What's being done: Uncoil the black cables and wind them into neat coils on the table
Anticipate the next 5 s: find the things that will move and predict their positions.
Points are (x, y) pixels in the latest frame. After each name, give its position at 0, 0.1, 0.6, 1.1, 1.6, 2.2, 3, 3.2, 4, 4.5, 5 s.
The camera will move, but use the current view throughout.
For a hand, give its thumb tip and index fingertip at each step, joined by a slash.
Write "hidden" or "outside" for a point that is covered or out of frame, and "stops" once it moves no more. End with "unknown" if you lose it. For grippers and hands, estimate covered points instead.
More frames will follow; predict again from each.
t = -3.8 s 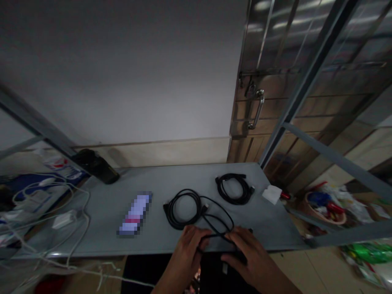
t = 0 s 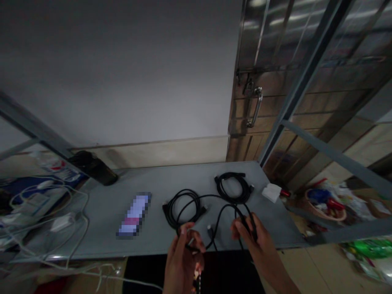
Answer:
black cable: (214, 216) (215, 217) (214, 219) (214, 219) (223, 218) (219, 229) (236, 225) (229, 225) (224, 232) (227, 229) (213, 232)
left hand: (189, 229)/(192, 225) (194, 233)/(199, 231) (190, 231)/(186, 221) (204, 249)/(203, 228) (190, 241)/(189, 228) (172, 236)/(176, 235) (215, 257)/(217, 255) (211, 250)/(212, 250) (205, 264)/(205, 225) (189, 247)/(195, 237) (196, 239)/(198, 231)
right hand: (238, 221)/(238, 229) (239, 219)/(239, 228) (233, 221)/(231, 223) (211, 223)/(206, 219) (242, 214)/(245, 221) (252, 224)/(256, 231) (225, 249)/(227, 233) (210, 256)/(211, 237) (202, 259)/(202, 229) (206, 268)/(204, 234) unknown

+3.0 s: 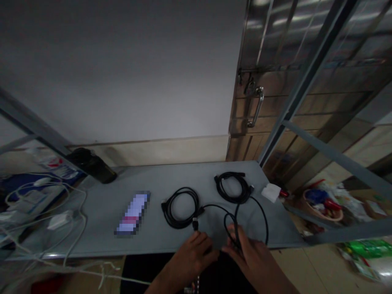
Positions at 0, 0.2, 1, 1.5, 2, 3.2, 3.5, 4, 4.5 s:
black cable: (236, 225) (229, 225) (223, 231) (226, 229) (213, 231) (193, 212) (185, 205) (183, 199) (183, 200)
left hand: (214, 256)/(216, 255) (210, 250)/(212, 249) (204, 264)/(205, 224) (189, 247)/(194, 236) (197, 239)/(198, 230) (183, 208)/(174, 196) (175, 199)/(172, 189) stops
right hand: (225, 248)/(226, 232) (210, 255)/(211, 236) (201, 259)/(202, 228) (205, 267)/(203, 234) unknown

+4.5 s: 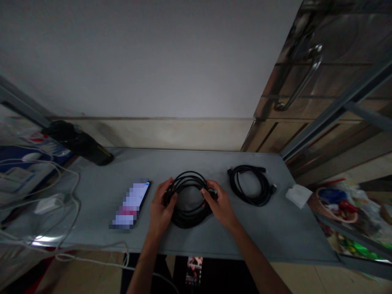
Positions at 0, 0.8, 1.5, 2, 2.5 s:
black cable: (189, 209) (189, 209) (189, 209) (189, 209) (196, 199)
left hand: (177, 192)/(174, 180) (176, 193)/(176, 184) (172, 196)/(173, 186) (175, 192)/(175, 184) (187, 199)/(183, 184)
right hand: (203, 189)/(203, 183) (201, 195)/(203, 181) (198, 198)/(200, 184) (180, 246)/(187, 217) (187, 221)/(193, 209)

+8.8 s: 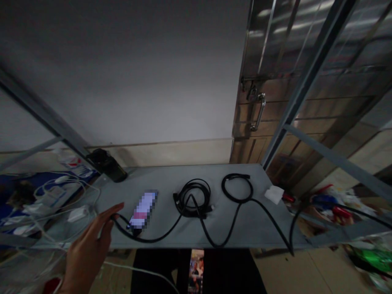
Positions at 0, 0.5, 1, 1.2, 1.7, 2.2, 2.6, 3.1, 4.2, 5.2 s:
black cable: (217, 237) (219, 238) (222, 240) (226, 239) (231, 234) (228, 228) (225, 226) (209, 227) (196, 196) (196, 195)

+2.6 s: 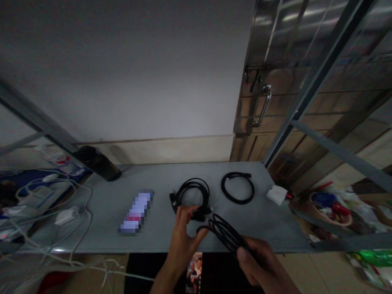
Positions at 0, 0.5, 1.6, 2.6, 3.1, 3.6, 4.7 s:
black cable: (225, 233) (208, 233) (194, 197) stops
left hand: (210, 226)/(200, 211) (187, 209)/(195, 203) (183, 192)/(182, 183) (187, 194)/(184, 182) (186, 195)/(185, 183) (171, 187)/(174, 185) (170, 187)/(174, 187)
right hand: (235, 250)/(229, 252) (199, 265)/(207, 262) (208, 193)/(201, 188) (202, 192)/(202, 180) (200, 196)/(199, 182) (219, 179)/(215, 179) (228, 199)/(236, 199)

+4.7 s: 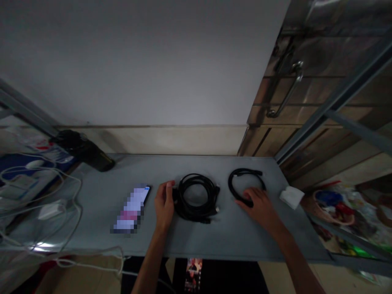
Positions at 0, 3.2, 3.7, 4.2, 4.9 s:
black cable: (247, 187) (242, 222) (237, 244) (229, 276) (212, 239)
left hand: (170, 184)/(175, 184) (86, 249)/(106, 232) unknown

